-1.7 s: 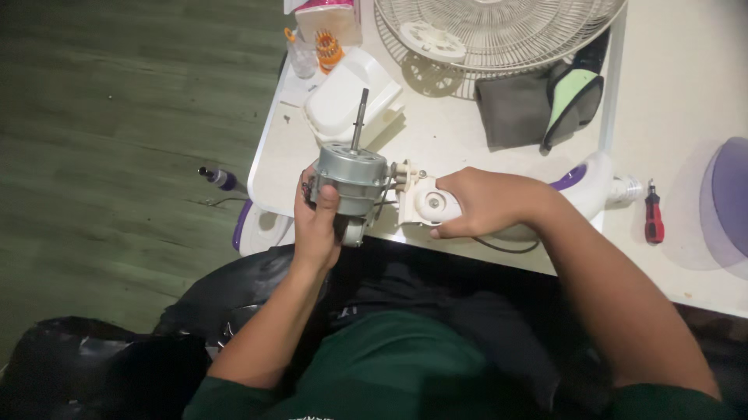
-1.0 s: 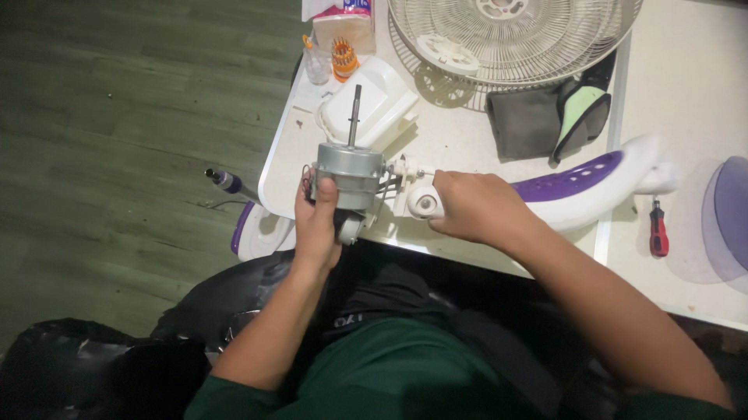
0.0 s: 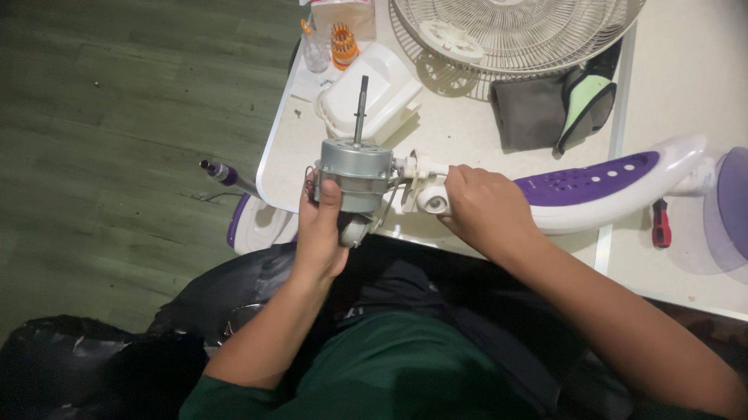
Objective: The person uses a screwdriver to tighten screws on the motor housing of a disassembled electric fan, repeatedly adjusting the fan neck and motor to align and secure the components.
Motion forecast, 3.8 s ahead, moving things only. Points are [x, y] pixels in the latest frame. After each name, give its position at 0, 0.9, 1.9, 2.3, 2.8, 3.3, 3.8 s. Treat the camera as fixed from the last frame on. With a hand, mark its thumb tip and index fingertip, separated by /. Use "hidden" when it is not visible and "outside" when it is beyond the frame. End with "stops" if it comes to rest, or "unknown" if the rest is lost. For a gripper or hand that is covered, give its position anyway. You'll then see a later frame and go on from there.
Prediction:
fan motor with white and purple neck: [434, 199] [448, 198] [456, 186] [451, 205] [457, 197] [461, 204] [454, 200]
red-handled screwdriver: [660, 224] [660, 224] [660, 224] [658, 240] [687, 277] [549, 272] [444, 223]
left hand: [325, 184]/[344, 161] [357, 182]/[344, 146] [379, 172]/[362, 151] [379, 182]/[354, 162] [389, 165]/[364, 152] [398, 173]/[369, 163] [390, 179]/[354, 145]
right hand: [442, 210]/[459, 189] [452, 227]/[450, 202] [476, 217]/[501, 164] [622, 246]/[668, 236] [681, 295]/[697, 278] [548, 281]/[547, 268] [451, 232]/[445, 224]

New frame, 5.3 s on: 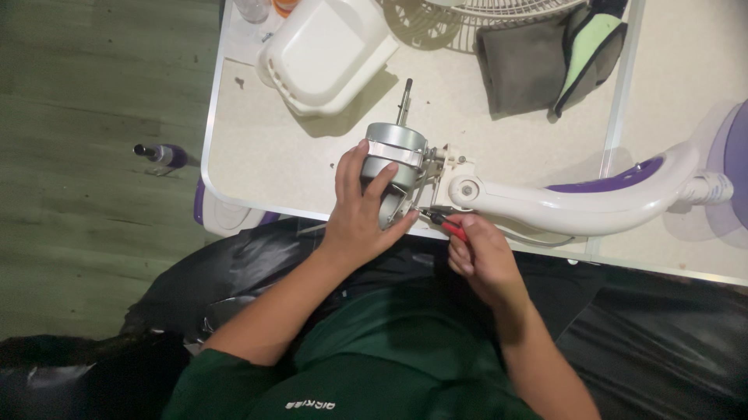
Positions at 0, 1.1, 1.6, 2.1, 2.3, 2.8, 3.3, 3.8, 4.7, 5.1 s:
fan motor with white and purple neck: [470, 191] [470, 191] [469, 190] [471, 189] [469, 188] [473, 187] [474, 193] [471, 195] [494, 215] [524, 240]
red-handled screwdriver: [451, 228] [446, 230] [444, 226] [448, 222] [449, 223] [484, 232] [698, 249] [697, 238] outside outside
left hand: [415, 213]/[392, 163] [418, 220]/[390, 163] [419, 218]/[390, 164] [419, 218]/[390, 163] [420, 219]/[390, 162] [417, 228]/[385, 161] [405, 183]/[370, 131] [410, 185]/[367, 140] [421, 219]/[375, 149] [416, 257]/[381, 190]
right hand: [469, 218]/[446, 223] [459, 226]/[444, 237] [450, 236]/[448, 216] [458, 229]/[452, 221] [453, 229]/[451, 218] [490, 236]/[487, 225] [681, 255]/[694, 246] [670, 237]/[692, 232] [532, 240]/[546, 200] [541, 251]/[543, 227]

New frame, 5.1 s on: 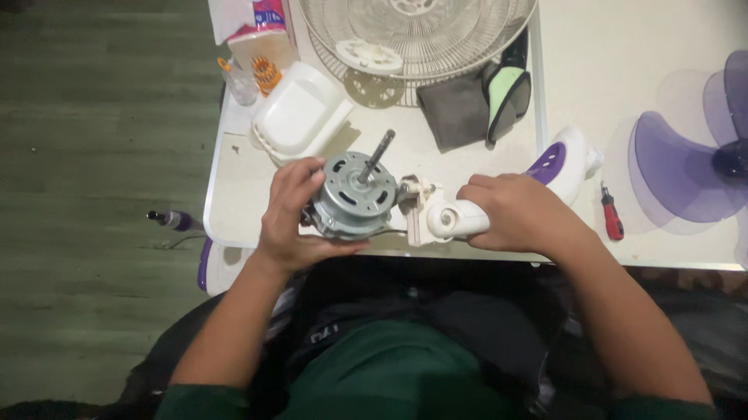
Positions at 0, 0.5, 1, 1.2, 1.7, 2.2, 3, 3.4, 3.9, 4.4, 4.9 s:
fan motor with white and purple neck: [448, 218] [434, 202] [427, 192] [427, 193] [430, 196] [434, 200] [431, 204] [432, 203] [435, 205] [447, 211] [438, 207]
left hand: [365, 242]/[320, 174] [354, 245]/[280, 166] [344, 202]/[298, 172] [343, 202]/[297, 172] [340, 208]/[294, 168] [328, 224]/[281, 162] [325, 213]/[286, 162] [329, 208]/[291, 159] [266, 219]/[291, 174] [351, 243]/[292, 159] [351, 245]/[289, 170]
right hand: [472, 235]/[469, 213] [465, 199]/[467, 174] [471, 181]/[461, 166] [470, 183]/[461, 165] [475, 197]/[467, 171] [487, 182]/[475, 162] [485, 206]/[470, 173] [480, 205]/[466, 173] [464, 227]/[448, 186] [468, 241]/[451, 196] [465, 232]/[456, 186]

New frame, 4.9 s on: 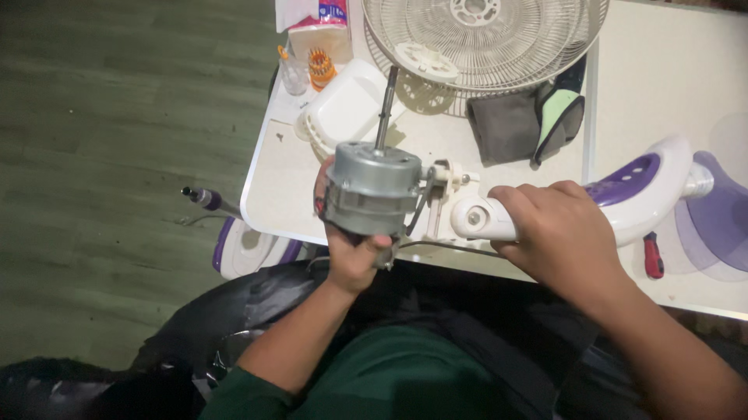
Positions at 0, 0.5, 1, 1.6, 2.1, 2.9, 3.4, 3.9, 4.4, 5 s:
fan motor with white and purple neck: [477, 217] [481, 207] [482, 211] [480, 213] [481, 210] [482, 219] [499, 228] [472, 201] [484, 198] [492, 201]
left hand: [388, 241]/[332, 161] [404, 245]/[335, 174] [399, 244]/[335, 166] [388, 235]/[339, 161] [397, 240]/[350, 178] [391, 232]/[344, 164] [396, 251]/[344, 167] [387, 218]/[352, 180] [362, 214]/[353, 173] [379, 216]/[361, 171]
right hand: [497, 246]/[496, 199] [510, 212]/[506, 174] [496, 226]/[501, 185] [503, 243]/[502, 200] [516, 218]/[508, 182] [497, 244]/[500, 202] [519, 268]/[505, 232] [505, 207]/[500, 180] [514, 204]/[509, 171] [501, 207]/[509, 178]

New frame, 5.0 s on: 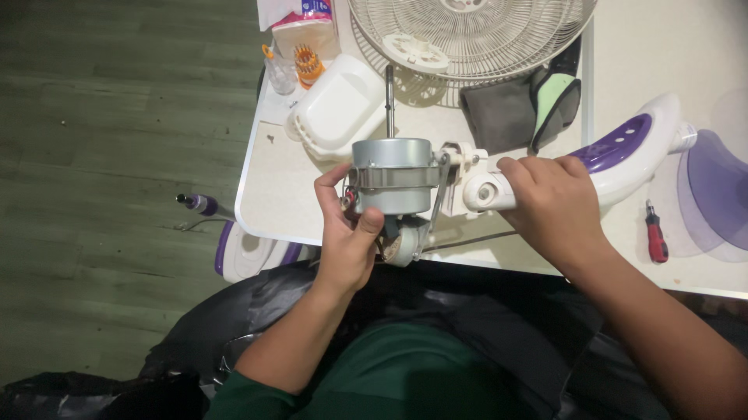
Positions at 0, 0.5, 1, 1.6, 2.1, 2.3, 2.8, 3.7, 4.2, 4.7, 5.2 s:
red-handled screwdriver: [656, 237] [656, 237] [656, 237] [656, 237] [656, 237] [656, 237] [656, 237] [645, 262] [656, 265] [530, 265] [438, 235]
left hand: [369, 213]/[351, 167] [359, 197]/[351, 173] [359, 195]/[354, 176] [379, 193]/[363, 176] [396, 200]/[374, 174] [399, 202]/[379, 176] [400, 201]/[382, 182] [414, 191]/[381, 188] [417, 193]/[387, 188] [418, 241]/[433, 170] [406, 227]/[433, 171]
right hand: [496, 198]/[503, 168] [496, 216]/[496, 179] [495, 210]/[497, 177] [503, 205]/[491, 179] [516, 205]/[505, 170] [520, 201]/[517, 169] [522, 207]/[522, 165] [619, 265]/[639, 256] [635, 272]/[665, 255] [488, 269]/[516, 259] [424, 255]/[441, 232]

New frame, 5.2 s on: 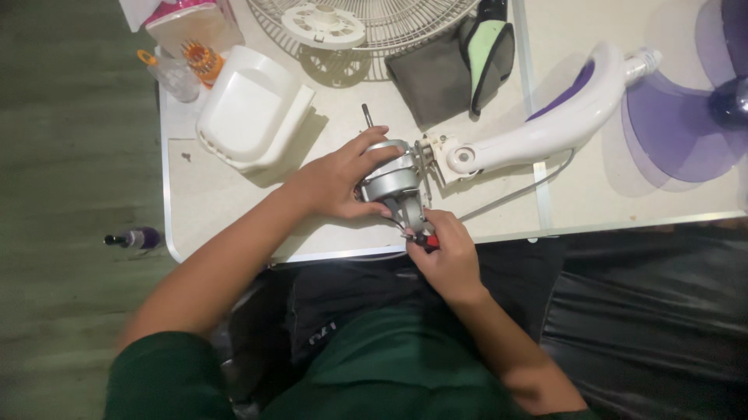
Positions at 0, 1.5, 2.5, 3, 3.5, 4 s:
fan motor with white and purple neck: [464, 157] [461, 150] [459, 134] [461, 128] [456, 126] [451, 112]
red-handled screwdriver: [425, 240] [460, 127] [440, 103] [440, 97] [440, 90] [434, 61]
left hand: [385, 217]/[399, 151] [378, 219]/[385, 148] [379, 206]/[386, 153] [433, 154]/[426, 135] [433, 154]/[417, 133] [431, 138]/[415, 134]
right hand: [410, 238]/[422, 212] [484, 165]/[482, 132] [495, 158]/[471, 137] [499, 148]/[477, 137] [488, 152]/[476, 105] [472, 127]/[474, 62]

